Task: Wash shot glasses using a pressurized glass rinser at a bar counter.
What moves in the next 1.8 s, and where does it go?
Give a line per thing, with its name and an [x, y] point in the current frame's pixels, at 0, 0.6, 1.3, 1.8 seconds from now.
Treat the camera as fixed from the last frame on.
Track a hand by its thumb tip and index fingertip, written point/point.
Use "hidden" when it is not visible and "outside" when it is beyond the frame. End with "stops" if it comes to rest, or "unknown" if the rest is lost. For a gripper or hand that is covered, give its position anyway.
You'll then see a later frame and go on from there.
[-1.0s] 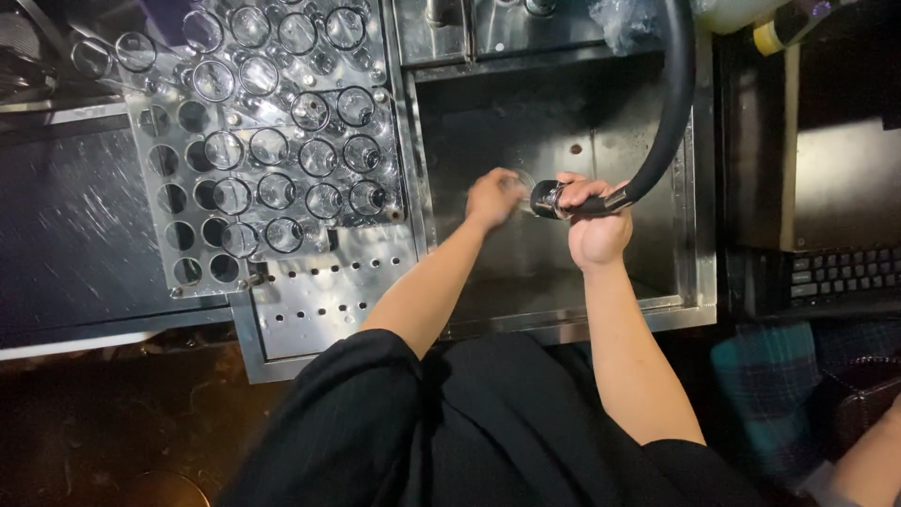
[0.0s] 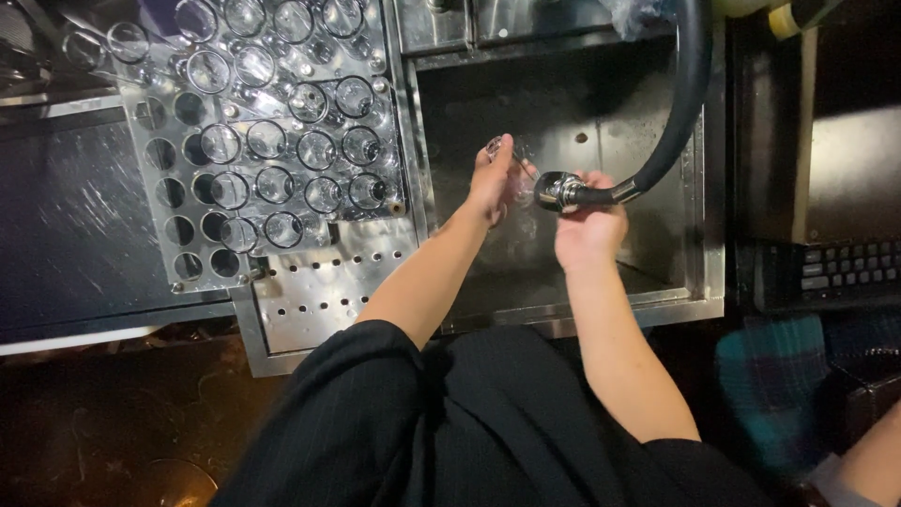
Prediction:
left hand: [511, 135]/[508, 145] [513, 137]/[519, 143] [504, 144]/[526, 155] [513, 145]/[517, 161]
right hand: [609, 180]/[589, 182] [509, 226]/[516, 186] stops

